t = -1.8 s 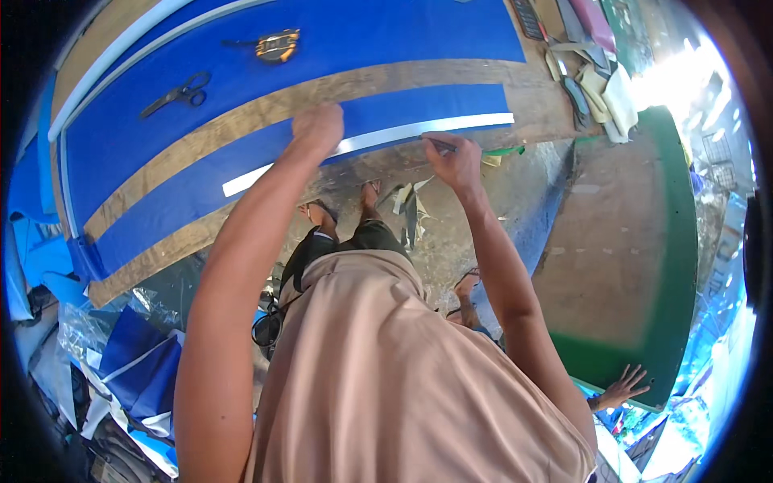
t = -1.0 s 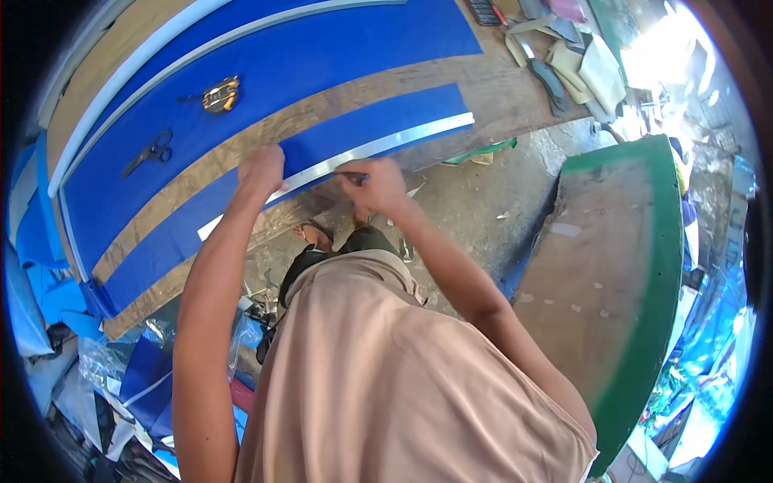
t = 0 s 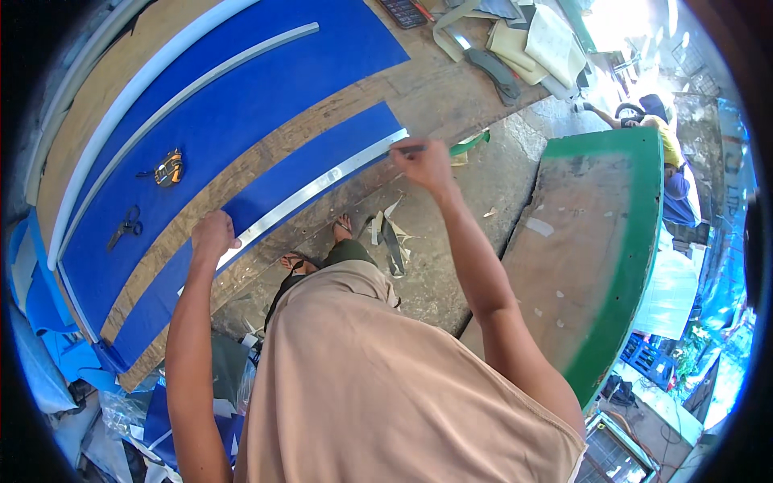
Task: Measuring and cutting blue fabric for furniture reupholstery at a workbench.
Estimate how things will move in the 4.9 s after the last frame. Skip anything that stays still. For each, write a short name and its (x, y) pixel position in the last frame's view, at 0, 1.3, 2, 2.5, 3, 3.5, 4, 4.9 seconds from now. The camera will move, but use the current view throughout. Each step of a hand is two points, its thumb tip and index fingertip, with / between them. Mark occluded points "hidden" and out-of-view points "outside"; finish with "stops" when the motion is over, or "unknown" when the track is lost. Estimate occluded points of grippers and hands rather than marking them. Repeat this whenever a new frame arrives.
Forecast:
flat silver metal ruler: (286, 208) (289, 204) (234, 239) (190, 258) (190, 256) (201, 244) (174, 285) (164, 311)
black marking pen: (408, 149) (444, 138) (368, 158) (286, 222) (280, 230) (296, 190) (275, 208) (238, 246)
left hand: (231, 245)/(228, 241) (236, 247)/(232, 242) (206, 271)/(202, 258) outside outside (128, 355)/(117, 345) (134, 335)/(131, 329) (135, 356)/(128, 346)
right hand: (396, 155)/(394, 150) (432, 137)/(428, 131) (370, 164)/(354, 145) (291, 228)/(269, 212) (283, 237)/(261, 219) (293, 195)/(287, 174) (269, 210)/(264, 198) (236, 250)/(223, 240)

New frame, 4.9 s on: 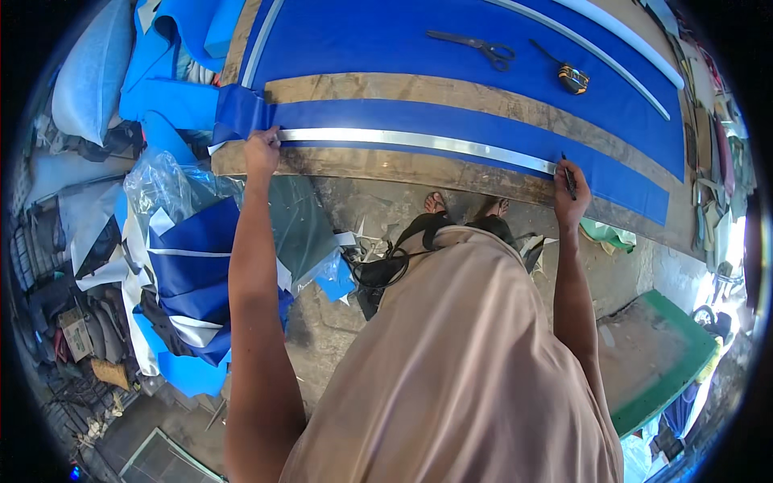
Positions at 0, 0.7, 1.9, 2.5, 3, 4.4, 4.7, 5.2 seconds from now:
flat silver metal ruler: (417, 140) (421, 141) (425, 141) (417, 140) (403, 139) (401, 141) (414, 145) (420, 148)
black marking pen: (569, 179) (569, 177) (569, 177) (571, 176) (421, 148) (409, 152) (469, 165) (448, 164)
left hand: (273, 145)/(277, 129) (272, 145)/(277, 130) (290, 139)/(276, 140) (296, 135)/(278, 134) (296, 134)/(278, 123) (294, 137)/(279, 125) (286, 140)/(277, 126) (282, 140)/(273, 131)
right hand: (558, 177)/(561, 162) (558, 176)/(561, 160) (560, 176)/(561, 161) (561, 174)/(562, 161) (409, 151)/(399, 138) (404, 155)/(400, 149) (459, 167)/(454, 158) (448, 163)/(444, 153)

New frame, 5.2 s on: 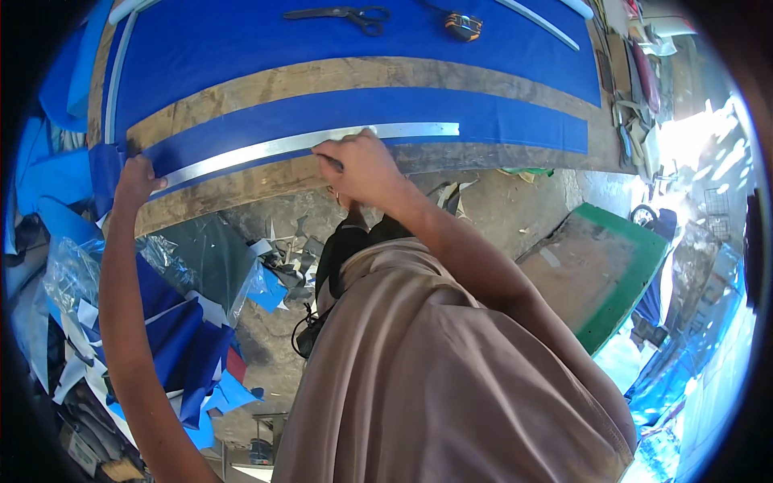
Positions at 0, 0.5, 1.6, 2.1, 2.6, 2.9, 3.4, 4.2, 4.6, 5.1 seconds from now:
flat silver metal ruler: (302, 141) (299, 141) (290, 139) (304, 105) (479, 16) (474, 26) (482, 12) stops
black marking pen: (331, 159) (427, 145) (432, 123) (461, 111) (582, 91) (566, 61) (544, 94) (550, 129) (543, 114) (540, 116)
yellow and black tape measure: (463, 24) (463, 24) (463, 24) (463, 24) (463, 24) (463, 24) (503, 106) (344, 92) (347, 79) (309, 90)
left hand: (160, 184)/(148, 179) (159, 185)/(147, 181) (172, 181)/(168, 167) (234, 120)/(238, 91) (422, 41)/(428, 13) (442, 42)/(450, 12) (531, 114)/(522, 97) (332, 93)/(326, 93) (342, 80)/(334, 80) (341, 91)/(336, 84)
right hand: (330, 159)/(324, 147) (418, 146)/(414, 138) (427, 144)/(422, 126) (458, 145)/(452, 123) (568, 107)/(571, 92) (561, 80)/(560, 65) (532, 111)/(538, 98) (546, 125)/(557, 126) (524, 112)/(534, 112) unknown

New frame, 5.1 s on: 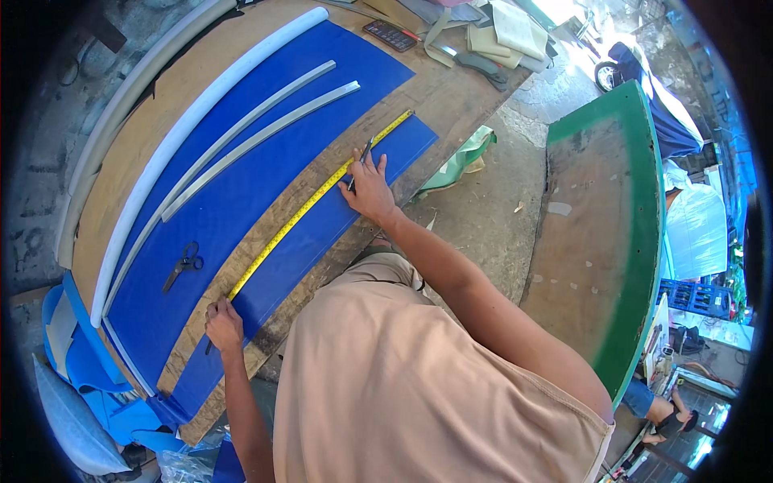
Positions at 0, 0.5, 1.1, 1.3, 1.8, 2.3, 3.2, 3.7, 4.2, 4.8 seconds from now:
black marking pen: (358, 168) (357, 174) (280, 252) (265, 268) (272, 251) (267, 257) (265, 255) (261, 259) (255, 289) (252, 290)
yellow and black tape measure: (222, 304) (224, 304) (230, 300) (224, 306) (207, 330) (206, 334) (204, 335) (204, 337) (211, 329) (211, 327)
left hand: (227, 303)/(223, 300) (229, 302)/(225, 296) (234, 297)/(229, 296) (235, 297)/(230, 297) (214, 321)/(212, 318) (210, 331)/(206, 325) stops

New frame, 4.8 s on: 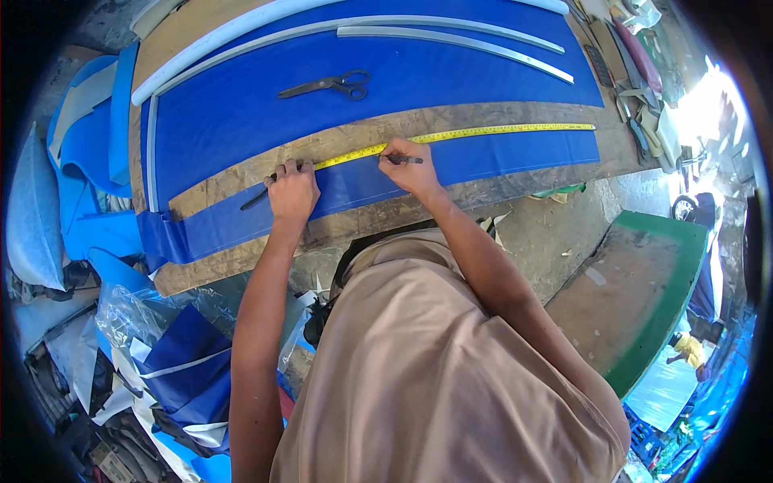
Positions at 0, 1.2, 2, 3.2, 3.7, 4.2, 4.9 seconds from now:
black marking pen: (402, 158) (450, 179) (457, 184) (411, 193) (412, 195) (409, 194) (532, 156)
yellow and black tape measure: (294, 169) (312, 193) (310, 195) (299, 194) (299, 192) (300, 192) (271, 187)
left hand: (308, 171)/(302, 167) (307, 191)/(303, 191) (305, 192)/(302, 192) (313, 194)/(309, 198) (313, 194)/(309, 199) (312, 195)/(311, 197) (288, 190)/(288, 183)
right hand: (385, 161)/(386, 159) (444, 170)/(447, 151) (448, 174)/(453, 153) (392, 193)/(395, 192) (394, 194)/(397, 192) (392, 195)/(394, 193) (524, 141)/(520, 141)

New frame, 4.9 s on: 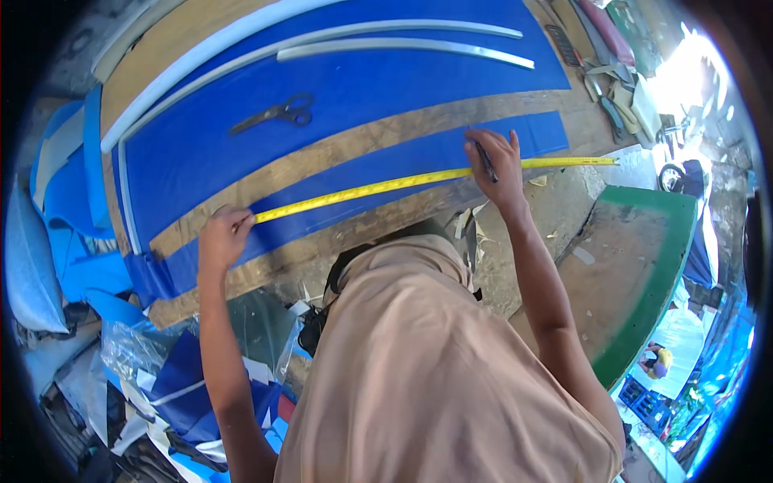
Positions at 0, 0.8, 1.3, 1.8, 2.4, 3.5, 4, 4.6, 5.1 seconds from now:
flat silver metal ruler: (411, 43) (409, 46) (386, 119) (339, 241) (342, 248) (345, 252) (342, 241) (346, 249) (346, 250)
black marking pen: (484, 159) (474, 57) (489, 206) (389, 335) (381, 338) (405, 305) (356, 210) (348, 203) (356, 219)
yellow and black tape measure: (233, 225) (203, 157) (203, 160) (200, 169) stops
left hand: (250, 224)/(249, 217) (228, 149)/(190, 150) (230, 156)/(205, 149) (334, 215)/(312, 171) unknown
right hand: (474, 145)/(469, 145) (465, 56)/(461, 44) (472, 205)/(471, 186) (378, 323)/(381, 308) (372, 325)/(376, 310) (398, 297)/(400, 281) (347, 209)/(346, 196) (335, 200)/(333, 191) (343, 217)/(342, 214)

